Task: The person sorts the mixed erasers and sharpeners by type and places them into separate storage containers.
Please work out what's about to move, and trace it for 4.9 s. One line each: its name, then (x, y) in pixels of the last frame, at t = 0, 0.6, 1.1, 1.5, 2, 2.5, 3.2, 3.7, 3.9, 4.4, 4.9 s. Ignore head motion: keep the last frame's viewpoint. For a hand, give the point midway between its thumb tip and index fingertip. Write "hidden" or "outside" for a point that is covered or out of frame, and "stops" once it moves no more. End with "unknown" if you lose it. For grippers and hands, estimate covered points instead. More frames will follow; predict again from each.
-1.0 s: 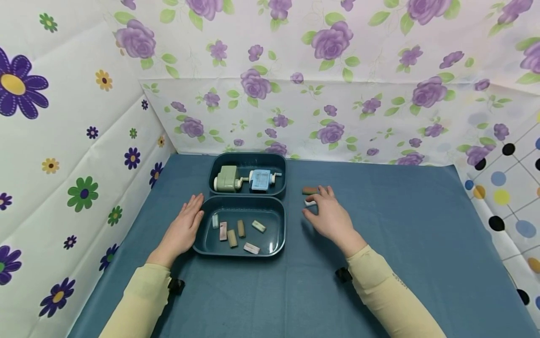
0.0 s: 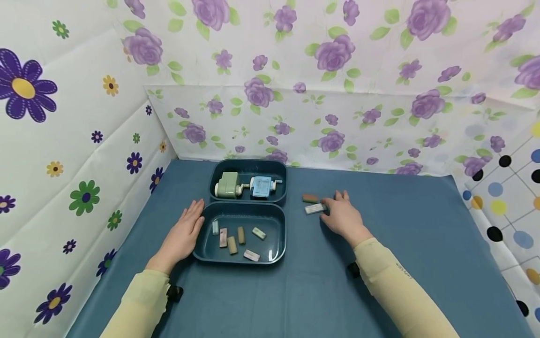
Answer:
long white eraser: (315, 208) (314, 208) (315, 209) (315, 209) (315, 209) (315, 209) (313, 210) (310, 210) (306, 211) (294, 212) (278, 217)
right hand: (318, 206) (318, 212) (319, 212) (319, 212) (319, 212) (319, 212) (317, 214) (313, 216) (310, 216) (299, 217) (283, 222)

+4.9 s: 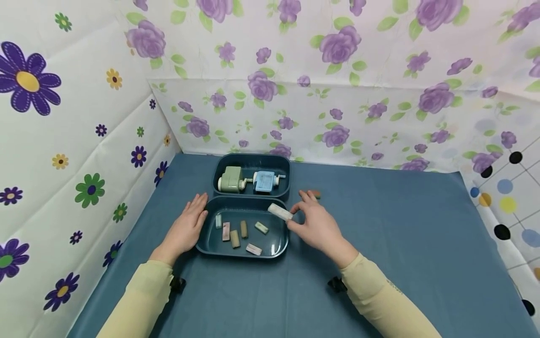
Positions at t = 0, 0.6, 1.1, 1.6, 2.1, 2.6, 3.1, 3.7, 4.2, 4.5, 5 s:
long white eraser: (280, 212) (271, 212) (271, 214) (270, 215) (271, 216) (272, 221) stops
right hand: (286, 217) (276, 217) (276, 218) (275, 219) (276, 219) (287, 205) (313, 193) (313, 193) (314, 197) (315, 198) (315, 201)

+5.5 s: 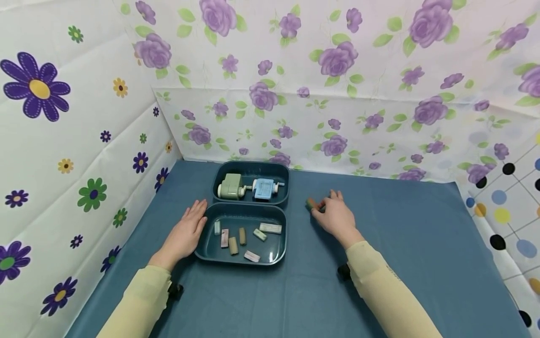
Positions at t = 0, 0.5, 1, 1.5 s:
brown eraser: (311, 204) (303, 210) (288, 215) (275, 219)
right hand: (312, 209) (302, 215) (290, 220) (277, 226)

